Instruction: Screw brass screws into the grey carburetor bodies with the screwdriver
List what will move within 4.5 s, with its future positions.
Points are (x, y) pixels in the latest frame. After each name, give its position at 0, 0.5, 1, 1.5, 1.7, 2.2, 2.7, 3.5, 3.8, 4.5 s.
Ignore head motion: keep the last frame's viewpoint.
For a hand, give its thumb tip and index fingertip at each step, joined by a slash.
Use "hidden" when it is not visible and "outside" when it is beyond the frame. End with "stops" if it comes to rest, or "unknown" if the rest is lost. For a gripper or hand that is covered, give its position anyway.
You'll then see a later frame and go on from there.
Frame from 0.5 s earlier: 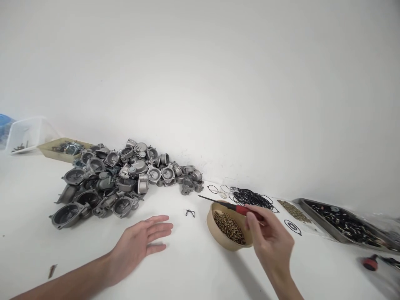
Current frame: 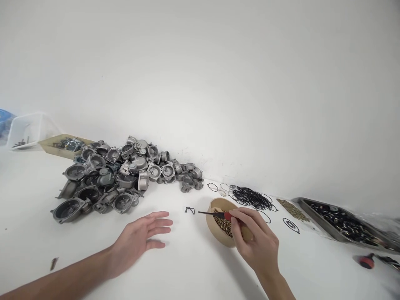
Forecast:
red and black screwdriver: (224, 216) (222, 212) (213, 212) (208, 212) (208, 210) (205, 218) (198, 223) stops
twisted black rubber O-ring: (190, 210) (190, 210) (188, 208) (186, 205) (184, 200) (171, 207) (162, 217) (164, 214) stops
left hand: (153, 215)/(167, 215) (154, 215)/(168, 215) (154, 216)/(168, 215) (154, 216)/(168, 214) (154, 216)/(168, 215) (162, 217)/(164, 210) (164, 219)/(164, 223) (164, 222)/(163, 229) stops
right hand: (236, 217)/(230, 214) (234, 212)/(230, 210) (223, 215)/(218, 211) (216, 217)/(214, 214) (217, 216)/(217, 213) (218, 222)/(218, 219) (209, 227)/(210, 224) stops

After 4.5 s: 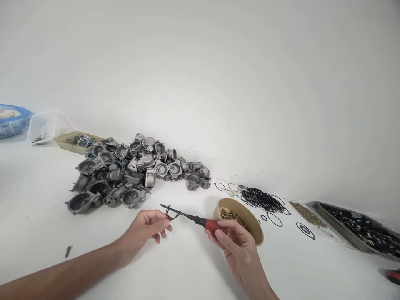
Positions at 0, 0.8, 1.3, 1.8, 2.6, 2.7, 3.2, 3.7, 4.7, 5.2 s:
red and black screwdriver: (205, 223) (193, 235) (196, 246) (199, 249) (200, 241) (198, 243) (197, 245) (196, 245) (199, 242) (200, 241)
twisted black rubber O-ring: (173, 213) (171, 221) (174, 225) (172, 230) (174, 224) (174, 226) (174, 226) (172, 228) (176, 224) (176, 224)
left hand: (171, 219)/(169, 227) (173, 225)/(165, 233) (173, 231)/(165, 235) (173, 231)/(165, 233) (173, 229)/(164, 233) (173, 230)/(165, 233) (176, 231)/(171, 230) (176, 231)/(175, 234) (176, 231)/(171, 235) (175, 233)/(169, 237)
right hand: (218, 229)/(218, 224) (201, 243)/(201, 234) (191, 247)/(189, 255) (195, 252)/(189, 257) (197, 245)/(189, 246) (195, 246)/(188, 247) (192, 246)/(189, 251) (192, 249)/(188, 252) (194, 244)/(190, 248) (197, 243)/(192, 244)

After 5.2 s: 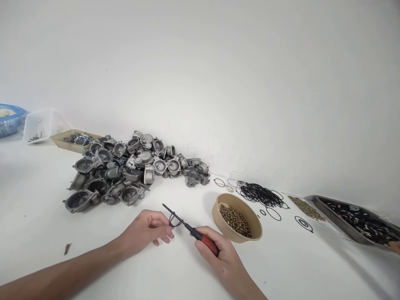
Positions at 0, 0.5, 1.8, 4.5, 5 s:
red and black screwdriver: (199, 236) (198, 236) (201, 223) (193, 233) (193, 233)
twisted black rubber O-ring: (175, 220) (173, 219) (178, 234) (180, 251) (182, 248)
left hand: (174, 229)/(168, 233) (173, 221)/(166, 229) (175, 241)/(169, 241) (179, 256)/(184, 254) (179, 254)/(183, 250)
right hand: (196, 238)/(191, 239) (193, 239)/(190, 241) (204, 233)/(196, 222) (190, 254)/(185, 255) (189, 256)/(183, 253)

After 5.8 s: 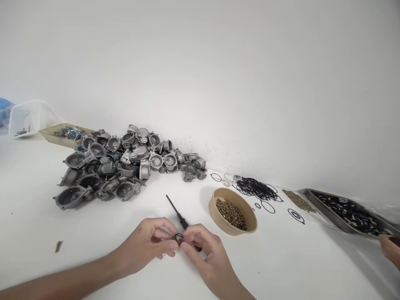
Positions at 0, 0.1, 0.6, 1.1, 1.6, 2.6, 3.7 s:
left hand: (180, 244)/(175, 241) (180, 245)/(175, 241) (179, 238)/(176, 239) (178, 232)/(179, 237) (181, 242)/(177, 242) (177, 240)/(173, 240) (178, 241)/(173, 243)
right hand: (183, 241)/(184, 244) (183, 240)/(185, 246) (183, 238)/(182, 246) (179, 247)/(182, 236) (175, 246)/(178, 240) (179, 239)/(176, 247) (181, 239)/(179, 244)

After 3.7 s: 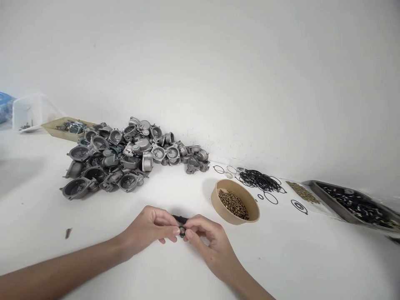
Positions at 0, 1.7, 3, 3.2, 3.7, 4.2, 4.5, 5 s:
red and black screwdriver: (184, 220) (184, 220) (193, 221) (201, 214) (203, 209) stops
twisted black rubber O-ring: (182, 232) (264, 199) (264, 203) stops
grey carburetor body with white float: hidden (19, 205) (123, 200) (134, 199) (182, 215) (181, 214) stops
grey carburetor float bowl cover: (192, 166) (192, 166) (192, 166) (192, 166) (192, 166) (197, 164) (200, 165) (195, 186)
left hand: (182, 229)/(178, 231) (170, 213)/(174, 216) unknown
right hand: (186, 228)/(183, 232) (263, 194)/(268, 200) (193, 220)/(183, 207) (201, 213)/(192, 201) (202, 205)/(193, 192) (189, 170)/(192, 163) (189, 166)/(193, 161) (195, 171)/(191, 178)

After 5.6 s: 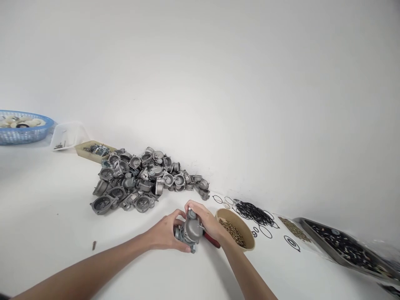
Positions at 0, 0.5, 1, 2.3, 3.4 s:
red and black screwdriver: (204, 234) (203, 234) (202, 233) (260, 225) (258, 228)
grey carburetor float bowl cover: (193, 228) (189, 231) (188, 233) stops
left hand: (191, 255)/(188, 222) (190, 255)/(187, 208) (190, 256)/(190, 221) (188, 253)/(187, 216) (190, 248)/(187, 215)
right hand: (191, 201)/(189, 215) (189, 202)/(186, 214) (205, 238)/(197, 230) (258, 215)/(263, 224) (253, 216)/(261, 228)

